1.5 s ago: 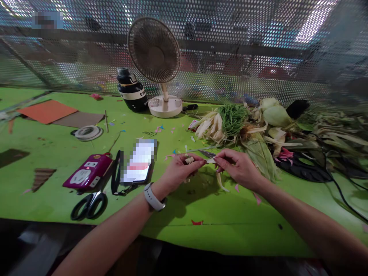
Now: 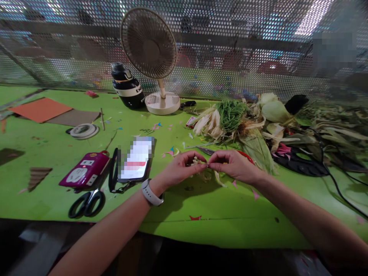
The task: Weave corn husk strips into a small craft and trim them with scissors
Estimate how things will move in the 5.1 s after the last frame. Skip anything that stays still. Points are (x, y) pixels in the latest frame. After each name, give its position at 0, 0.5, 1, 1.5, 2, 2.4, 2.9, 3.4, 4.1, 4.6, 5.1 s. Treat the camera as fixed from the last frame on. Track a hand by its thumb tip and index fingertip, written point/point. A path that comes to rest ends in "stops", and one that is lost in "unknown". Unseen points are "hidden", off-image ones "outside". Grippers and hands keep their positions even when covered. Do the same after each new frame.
small woven corn husk strip piece: (203, 163) (201, 160) (197, 155) (203, 156) (206, 157) (207, 164) (206, 166) (208, 166) (209, 159) (208, 164) (199, 158)
left hand: (206, 167)/(205, 165) (203, 162)/(205, 164) (200, 157)/(199, 159) (205, 162)/(204, 155) (202, 159)/(201, 163) (204, 167)/(203, 169) (204, 167)/(203, 171) (205, 168)/(203, 169) (187, 164)/(185, 166) (206, 166)/(204, 166) (201, 161)/(199, 161)
right hand: (208, 167)/(208, 168) (210, 161)/(209, 162) (221, 155)/(216, 154) (210, 158)/(211, 164) (214, 157)/(213, 160) (212, 164)/(215, 168) (210, 166)/(211, 169) (209, 168)/(209, 168) (214, 160)/(214, 162) (208, 165)/(209, 166) (213, 160)/(215, 161)

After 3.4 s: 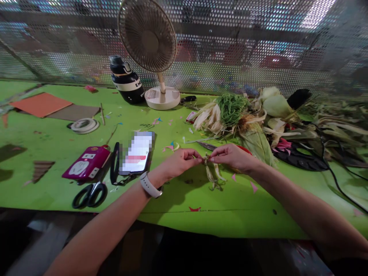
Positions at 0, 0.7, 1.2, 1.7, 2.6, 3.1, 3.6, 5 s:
scissors with red and yellow handles: (221, 151) (221, 151) (221, 151) (221, 151) (225, 153) (241, 153) (234, 158) (225, 138)
small woven corn husk strip piece: (208, 160) (208, 153) (208, 158) (199, 152) (195, 144) (181, 134) (192, 146) (200, 151)
left hand: (205, 161)/(203, 163) (187, 158)/(185, 159) (206, 159)/(204, 160) (200, 155)/(198, 155) (195, 146)/(194, 147) (183, 135)/(181, 136) (194, 148)/(193, 147) (203, 155)/(203, 152)
right hand: (208, 162)/(208, 162) (213, 154)/(214, 156) (208, 159)/(209, 160) (212, 154)/(214, 155) (236, 161)/(236, 156) (243, 163)/(238, 162) (234, 169)/(231, 167) (208, 152)/(217, 148)

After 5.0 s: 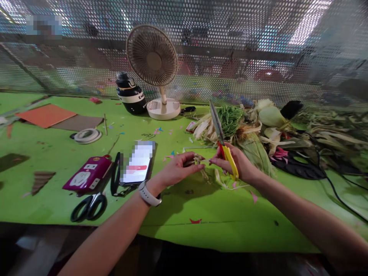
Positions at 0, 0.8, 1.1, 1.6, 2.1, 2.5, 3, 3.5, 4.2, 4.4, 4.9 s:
scissors with red and yellow handles: (224, 148) (238, 142) (251, 142) (247, 183) (247, 203) (246, 203) (245, 202) (242, 200) (240, 199) (239, 199) (243, 198)
small woven corn husk strip piece: (200, 161) (207, 164) (205, 165) (204, 166) (207, 162) (207, 163) (207, 163) (207, 164) (210, 163) (210, 164) (217, 162)
left hand: (203, 164)/(204, 161) (202, 172)/(201, 171) (203, 172)/(202, 171) (203, 172)/(207, 167) (206, 169)/(207, 159) (205, 171)/(208, 161) (206, 170)/(208, 161) (208, 172)/(207, 160) (210, 175)/(209, 162) (210, 175)/(209, 162) (199, 171)/(203, 170)
right hand: (208, 162)/(217, 157) (225, 148)/(232, 147) (238, 148)/(243, 150) (245, 185)/(242, 199) (243, 205)/(247, 224) (241, 204)/(245, 224) (242, 203)/(244, 224) (242, 210)/(236, 220) (237, 205)/(239, 222) (233, 202)/(241, 220) (237, 201)/(245, 220)

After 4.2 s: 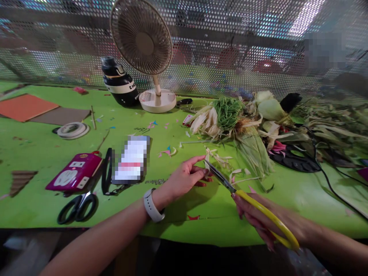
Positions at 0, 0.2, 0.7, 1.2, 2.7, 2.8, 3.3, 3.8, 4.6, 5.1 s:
scissors with red and yellow handles: (240, 195) (239, 196) (242, 194) (226, 191) stops
small woven corn husk strip piece: (208, 159) (207, 159) (215, 157) (215, 157) hidden hidden hidden hidden hidden hidden
bunch of pale corn husks: (205, 120) (205, 120) (205, 120) (205, 120) (205, 120) (205, 120) (205, 120) (205, 118) (210, 107) (214, 100)
left hand: (208, 171)/(207, 157) (208, 171)/(207, 158) (197, 167)/(200, 166) (193, 159)/(194, 161) (198, 160)/(199, 160) (197, 159)/(199, 160) (208, 146)/(209, 144) (212, 135)/(215, 123) (194, 86)/(176, 68) (189, 111)/(188, 110)
right hand: (237, 202)/(237, 217) (233, 198)/(239, 216) (237, 197)/(243, 214) (234, 162)/(227, 156) (224, 112)/(219, 112) (210, 113)/(206, 111) (229, 112)/(224, 104) (245, 106)/(237, 101) unknown

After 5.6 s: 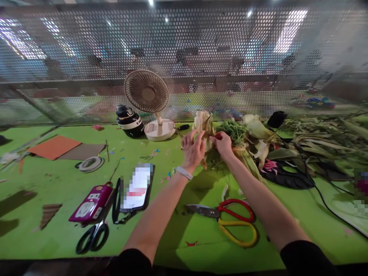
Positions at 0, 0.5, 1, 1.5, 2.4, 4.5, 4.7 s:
bunch of pale corn husks: (203, 130) (197, 133) (199, 135) (207, 129) (214, 125) (201, 120) (202, 122)
broad pale green corn husk leaf: hidden hidden hidden hidden (203, 148) hidden (220, 164)
left hand: (204, 141)/(202, 131) (202, 135)/(199, 138) (200, 133)/(197, 137) (211, 145)/(209, 141) (217, 156)/(216, 149) unknown

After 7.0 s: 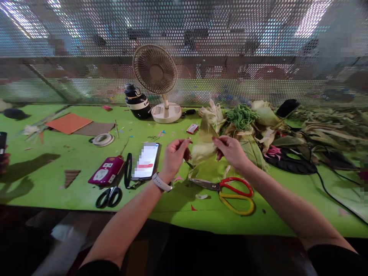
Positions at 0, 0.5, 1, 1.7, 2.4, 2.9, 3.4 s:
broad pale green corn husk leaf: (205, 143) (228, 130) (214, 135) (198, 134) (181, 138) (187, 130) (194, 134)
left hand: (191, 141)/(191, 146) (177, 140)/(178, 139) (200, 151)/(200, 156) (194, 135)/(192, 145) (178, 132)/(175, 141) (185, 134)/(184, 142) (191, 136)/(189, 145)
right hand: (211, 140)/(216, 148) (232, 124)/(236, 131) (220, 130)/(224, 137) (203, 144)/(210, 151) (245, 114)/(246, 121) (219, 128)/(217, 131) (197, 151)/(203, 155)

